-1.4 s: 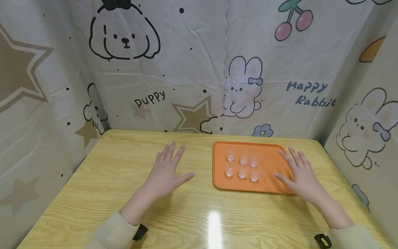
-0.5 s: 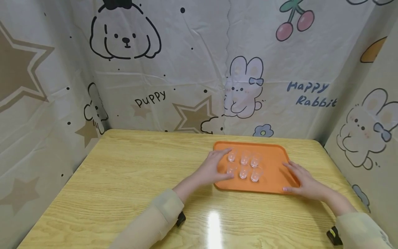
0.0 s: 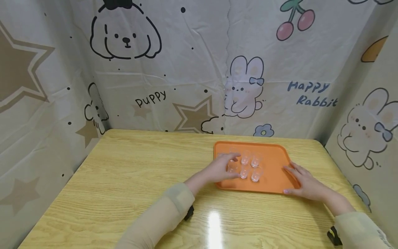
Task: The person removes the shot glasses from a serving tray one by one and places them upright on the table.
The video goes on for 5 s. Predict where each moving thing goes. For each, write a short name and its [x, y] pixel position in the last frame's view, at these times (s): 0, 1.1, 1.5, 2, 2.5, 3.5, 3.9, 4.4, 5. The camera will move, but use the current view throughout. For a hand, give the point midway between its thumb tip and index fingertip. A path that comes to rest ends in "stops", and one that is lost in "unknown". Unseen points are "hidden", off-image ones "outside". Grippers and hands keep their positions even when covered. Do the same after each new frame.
clear shot glass: [231, 169] [231, 168] [232, 168] [229, 167] [222, 147] [206, 142] [206, 144] stops
left hand: [239, 163] [244, 169] [235, 169] [230, 165] [222, 146] [208, 140] [206, 140] [207, 136] [217, 137]

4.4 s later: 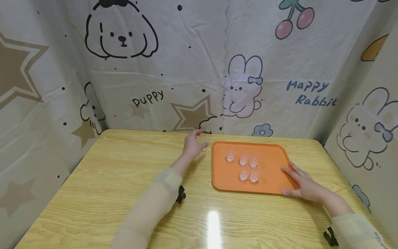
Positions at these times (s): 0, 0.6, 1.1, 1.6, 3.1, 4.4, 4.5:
clear shot glass: [243, 174] [243, 174] [243, 174] [243, 174] [234, 164] [190, 129] [189, 131]
left hand: [205, 136] [215, 137] [232, 150] [244, 165] [236, 160] [192, 128] [191, 129]

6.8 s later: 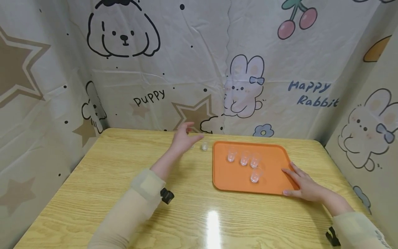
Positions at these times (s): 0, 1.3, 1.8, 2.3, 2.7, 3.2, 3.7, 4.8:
clear shot glass: [255, 176] [255, 176] [255, 176] [255, 175] [255, 175] [254, 173] [249, 165] [200, 129]
left hand: [199, 129] [250, 158] [256, 166] [257, 171] [257, 171] [255, 169] [250, 160] [201, 126]

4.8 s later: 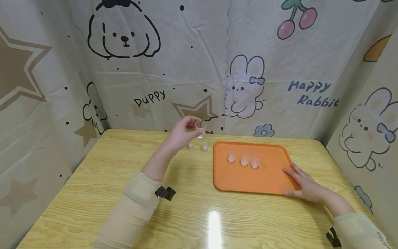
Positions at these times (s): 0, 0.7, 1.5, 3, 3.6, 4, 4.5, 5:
clear shot glass: [200, 129] [177, 134] [177, 142] stops
left hand: [201, 127] [179, 130] [178, 138] [208, 138] [227, 146] [231, 149] [232, 152] [231, 153]

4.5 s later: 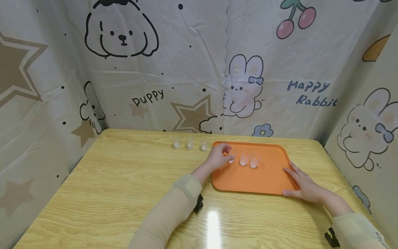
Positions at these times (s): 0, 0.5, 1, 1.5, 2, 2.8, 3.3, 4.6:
clear shot glass: [231, 156] [229, 158] [225, 153] [216, 150] [204, 151] [204, 159] stops
left hand: [231, 152] [230, 153] [227, 150] [216, 145] [205, 148] [205, 155] [204, 149] [236, 143]

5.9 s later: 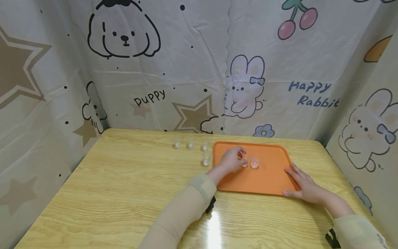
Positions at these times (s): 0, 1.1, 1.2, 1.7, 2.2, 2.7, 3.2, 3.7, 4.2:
clear shot glass: [244, 160] [237, 153] [234, 150] [210, 141] [193, 147] [190, 154] [190, 157] stops
left hand: [245, 156] [237, 148] [234, 146] [210, 139] [193, 145] [191, 151] [191, 154] [191, 150] [199, 143]

